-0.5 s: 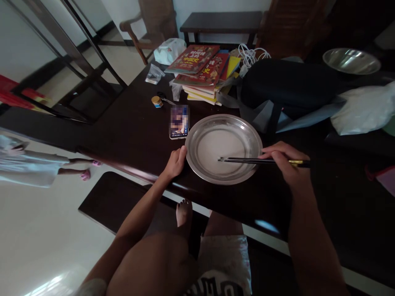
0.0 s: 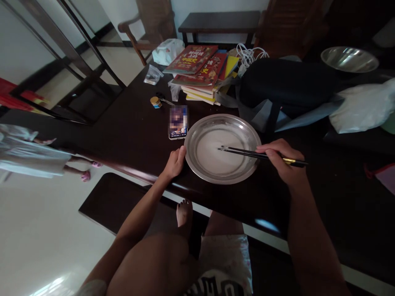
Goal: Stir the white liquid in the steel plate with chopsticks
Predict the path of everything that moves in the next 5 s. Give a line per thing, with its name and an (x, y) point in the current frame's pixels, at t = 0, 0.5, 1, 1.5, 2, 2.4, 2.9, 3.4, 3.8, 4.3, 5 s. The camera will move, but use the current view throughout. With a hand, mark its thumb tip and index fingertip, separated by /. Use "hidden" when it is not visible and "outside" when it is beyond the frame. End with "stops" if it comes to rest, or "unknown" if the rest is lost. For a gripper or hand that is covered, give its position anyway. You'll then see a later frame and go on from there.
pair of black chopsticks with gold bands: (264, 155) (258, 160) (265, 156) (257, 157) (262, 153) (263, 155) (259, 153) (259, 158) (255, 157) (264, 154) (264, 156)
left hand: (185, 145)/(182, 161) (186, 145)/(182, 161) (186, 144)/(182, 161) (188, 144)/(176, 136) (187, 143)/(176, 131) (186, 142)/(179, 133) (184, 140)/(190, 146) (184, 142)/(189, 151) (184, 142)/(186, 153) stops

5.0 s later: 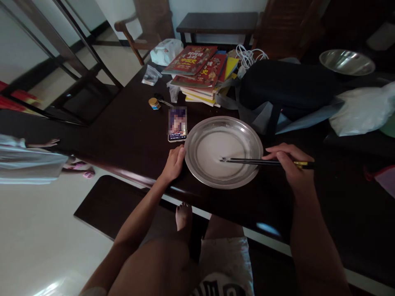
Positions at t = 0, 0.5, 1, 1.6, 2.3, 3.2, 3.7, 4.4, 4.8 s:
pair of black chopsticks with gold bands: (268, 162) (258, 160) (266, 161) (265, 158) (266, 160) (258, 159) (265, 162) (259, 163) (256, 161)
right hand: (270, 153)/(260, 152) (265, 155)/(256, 155) (269, 153)/(260, 151) (269, 152)/(259, 151) (269, 151)/(259, 150) (264, 155)/(255, 154) (267, 153)/(258, 152) (264, 155)/(256, 154) (263, 156)/(254, 156)

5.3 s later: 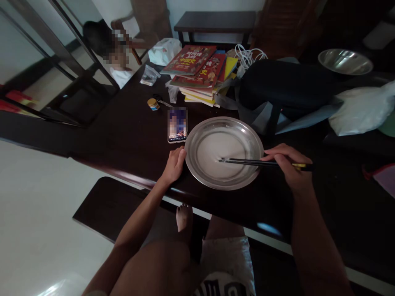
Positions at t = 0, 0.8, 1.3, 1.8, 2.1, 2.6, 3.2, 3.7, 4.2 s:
pair of black chopsticks with gold bands: (266, 163) (258, 163) (267, 163) (257, 162) (260, 164) (267, 161) (263, 159) (262, 163) (265, 159)

